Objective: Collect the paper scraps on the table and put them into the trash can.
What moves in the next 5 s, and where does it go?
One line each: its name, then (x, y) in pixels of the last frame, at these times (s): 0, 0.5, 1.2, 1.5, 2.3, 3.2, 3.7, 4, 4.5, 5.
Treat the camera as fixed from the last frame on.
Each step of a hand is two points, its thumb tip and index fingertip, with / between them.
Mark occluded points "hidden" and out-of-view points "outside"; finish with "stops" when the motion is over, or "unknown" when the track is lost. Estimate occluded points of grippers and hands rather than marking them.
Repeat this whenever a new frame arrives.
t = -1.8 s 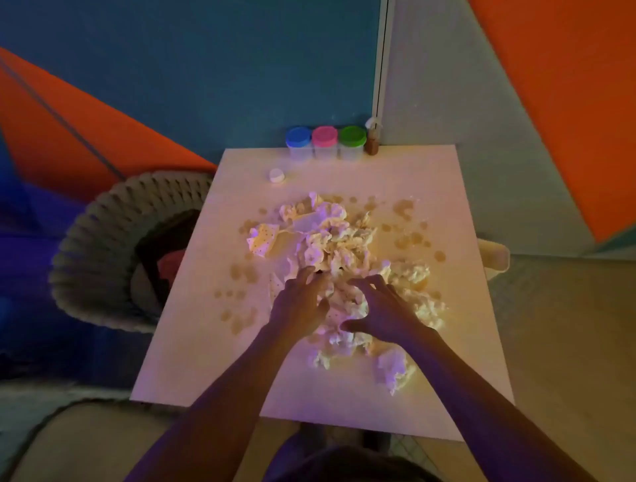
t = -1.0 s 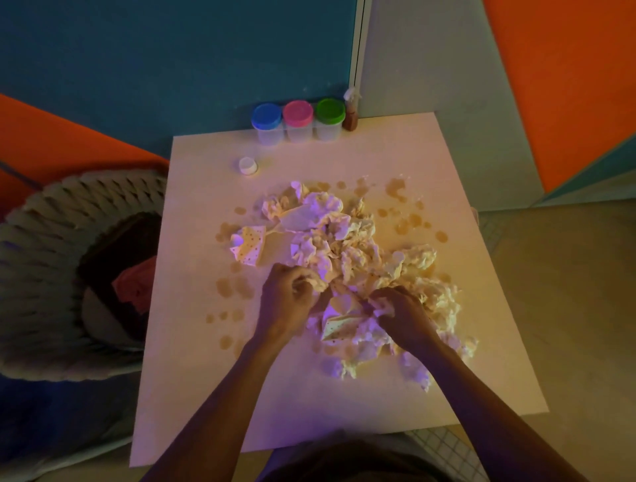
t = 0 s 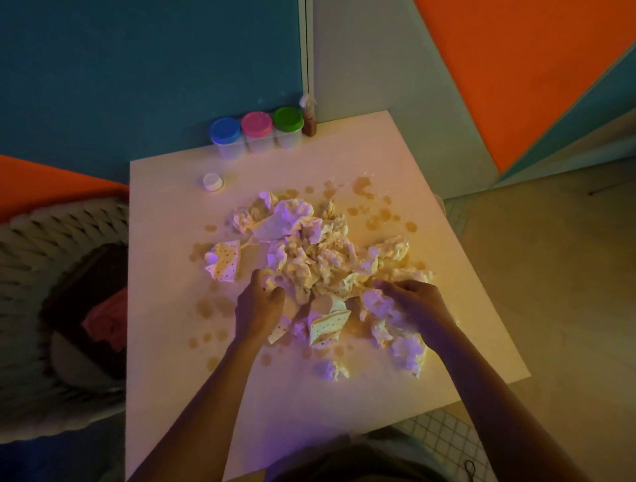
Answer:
large bunch of crumpled white tissues: (385, 304) (397, 303) (424, 294) (420, 283) (447, 273) (446, 315) (412, 341) (408, 345) (436, 349) (446, 331)
small crumpled white tissue piece: (271, 283) (259, 288) (280, 252) (284, 268) (409, 287) hidden hidden hidden hidden hidden
small bunch of white tissue scraps: (334, 371) (334, 371) (334, 371) (334, 371) (334, 371) (334, 371) (338, 372) (340, 373) (358, 360) (374, 348)
left hand: (277, 288)/(274, 278) (272, 286)/(264, 292) (275, 255)/(280, 251) (297, 259)/(291, 271) (428, 284)/(417, 277) (352, 360)/(356, 334) (335, 385)/(341, 357) (344, 380)/(339, 367) (371, 349)/(385, 327) (371, 367)/(374, 356)
right hand: (377, 283)/(386, 297) (402, 295)/(402, 285) (424, 258)/(422, 260) (419, 261)/(412, 254) (460, 241)/(442, 242) (433, 311)/(426, 306) (397, 361)/(400, 329) (404, 361)/(399, 337) (429, 358)/(426, 346) (447, 343)/(439, 309)

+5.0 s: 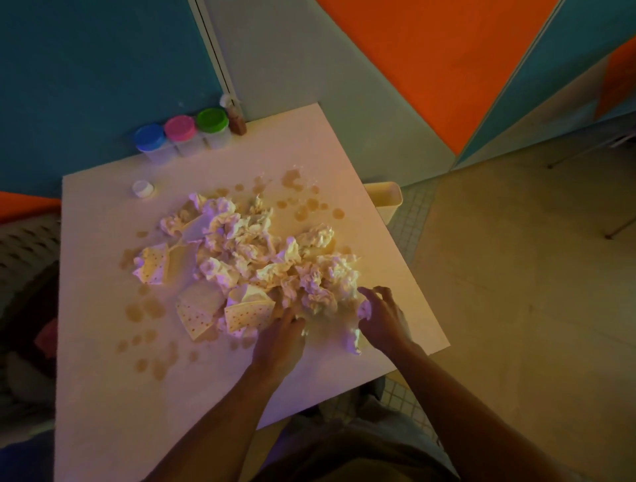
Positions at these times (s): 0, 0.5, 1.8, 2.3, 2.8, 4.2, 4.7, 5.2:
large bunch of crumpled white tissues: (364, 310) (368, 307) (364, 289) (364, 284) (340, 279) (428, 268) (417, 237) (416, 226)
small bunch of white tissue scraps: (303, 334) (321, 324) (353, 336) (336, 345) (304, 345) (367, 286) (361, 269) (355, 255)
left hand: (296, 352)/(297, 341) (322, 320)/(320, 301) (348, 339)/(361, 315) (335, 348)/(329, 338) (307, 348)/(300, 342) (376, 288)/(373, 273) (349, 248)/(348, 237) (352, 247)/(347, 241)
right hand: (364, 322)/(358, 290) (370, 313)/(367, 304) (365, 299)/(367, 286) (361, 298)/(359, 256) (340, 295)/(342, 266) (431, 283)/(426, 263) (422, 254)/(417, 236) (417, 242)/(412, 224)

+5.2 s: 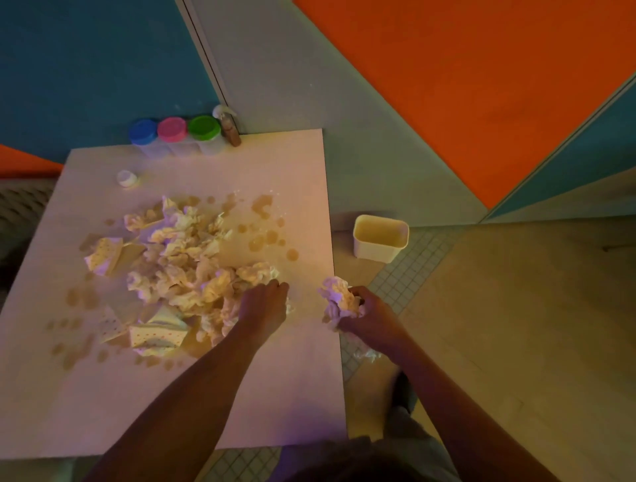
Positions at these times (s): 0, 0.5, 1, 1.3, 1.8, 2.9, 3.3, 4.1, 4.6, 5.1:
large bunch of crumpled white tissues: (341, 302) (358, 298) (352, 295) (352, 284) (381, 255) (427, 213) (414, 213) (395, 221) (378, 236) (378, 240)
small bunch of white tissue scraps: (287, 306) (291, 307) (295, 299) (298, 294) (350, 255) (406, 189) (392, 187) (380, 209) (374, 224) (374, 232)
left hand: (282, 298)/(283, 289) (284, 308)/(284, 292) (277, 302)/(280, 297) (298, 299)/(289, 290) (353, 254)/(350, 246) (411, 190)/(403, 182) (395, 188)/(389, 182) (384, 211)/(379, 205) (378, 225)/(372, 221) (379, 232)/(371, 223)
right hand: (332, 322)/(341, 299) (372, 317)/(373, 291) (355, 311)/(358, 289) (352, 301)/(355, 282) (395, 266)/(395, 245) (437, 204)/(440, 196) (417, 197)/(422, 192) (396, 215)/(400, 209) (381, 235)/(385, 228) (381, 239)/(386, 230)

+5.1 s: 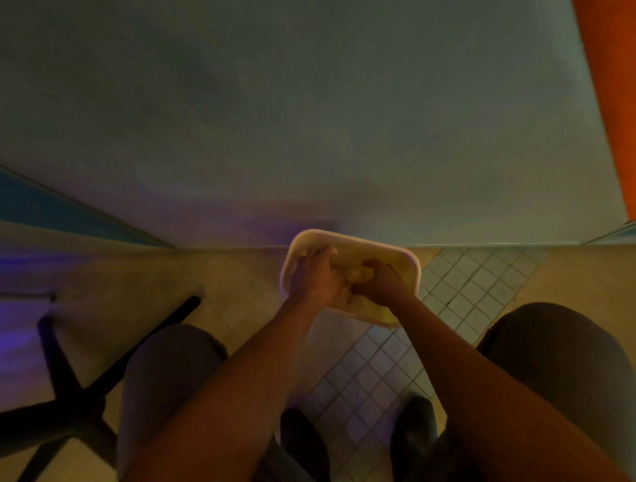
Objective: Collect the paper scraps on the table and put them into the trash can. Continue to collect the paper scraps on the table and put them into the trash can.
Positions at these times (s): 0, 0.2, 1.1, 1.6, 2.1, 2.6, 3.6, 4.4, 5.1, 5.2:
large bunch of crumpled white tissues: (358, 275) (342, 277) stops
left hand: (345, 273)/(333, 248) (345, 278)/(334, 258) (192, 235)/(199, 120) unknown
right hand: (348, 293)/(367, 263) (362, 289)/(371, 269) (307, 210)/(314, 184) unknown

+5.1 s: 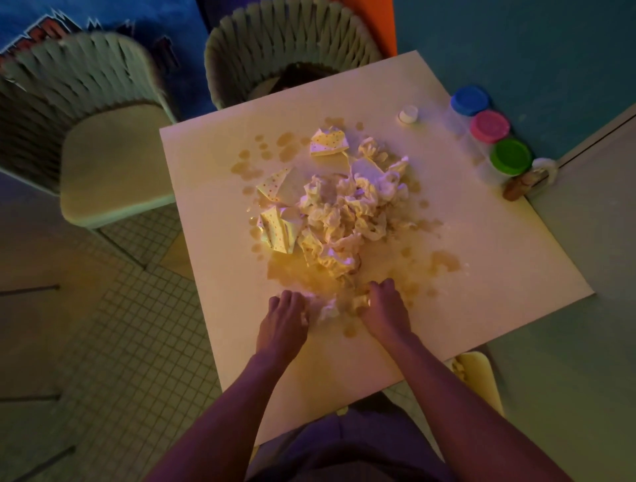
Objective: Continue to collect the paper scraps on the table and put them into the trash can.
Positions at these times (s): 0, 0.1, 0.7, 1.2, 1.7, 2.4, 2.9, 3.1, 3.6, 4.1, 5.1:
crumpled stained tissue wad: (362, 302) (363, 304) (363, 305) (366, 289) (345, 268) (346, 262) (344, 260) (352, 262) (366, 278) (350, 284) (340, 288)
clump of damp white tissues: (307, 310) (306, 310) (332, 306) (336, 311) (321, 316) (316, 329) (321, 330) (317, 323) (302, 293) (303, 298) (256, 279)
left hand: (306, 318)/(302, 304) (301, 319)/(304, 299) (338, 317)/(330, 304) (337, 322)/(338, 302) (315, 336)/(321, 312) (319, 333)/(335, 300) (312, 337)/(320, 318) (313, 335)/(318, 311) (295, 307)/(299, 275) (304, 303)/(299, 291) (254, 284)/(264, 275)
right hand: (363, 308)/(368, 293) (363, 309)/(369, 295) (359, 312)/(366, 295) (365, 288)/(367, 283) (333, 269)/(352, 263) (330, 264)/(350, 251) (334, 268)/(350, 258) (342, 265)/(353, 264) (362, 281)/(362, 276) (338, 284)/(362, 273) (333, 287)/(333, 288)

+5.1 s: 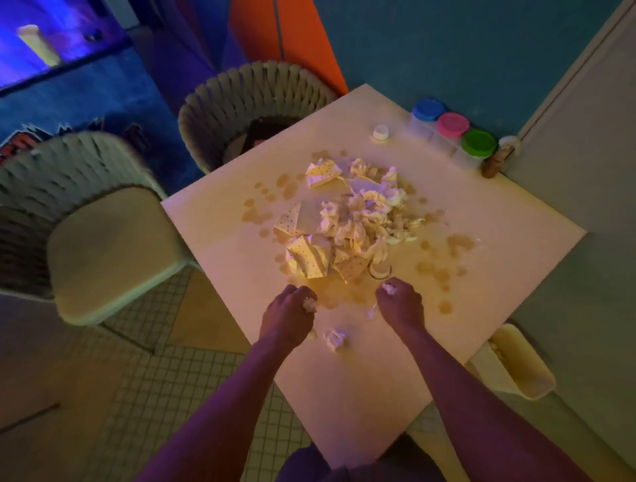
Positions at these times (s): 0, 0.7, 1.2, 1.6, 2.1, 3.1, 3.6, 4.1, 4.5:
crumpled stained tissue wad: (386, 291) (419, 348) (395, 308) (365, 255) (369, 233) (355, 226) (368, 211) (376, 213) (385, 211)
clump of damp white tissues: (310, 306) (337, 346) (317, 267) (310, 219) (317, 205) (330, 179) (326, 184) (322, 208) (319, 204)
left hand: (309, 311)/(315, 300) (342, 354)/(337, 336) (312, 281)/(323, 259) (309, 223)/(322, 196) (317, 222)/(348, 203) (339, 186)/(333, 179) (323, 188)/(335, 183) (323, 210)/(334, 201) (327, 199)/(332, 191)
right hand: (382, 291)/(380, 293) (405, 354)/(409, 351) (380, 312)/(384, 312) (363, 254)/(356, 272) (360, 236)/(369, 223) (349, 235)/(365, 220) (357, 207)/(360, 219) (359, 206)/(381, 214) (376, 212)/(387, 205)

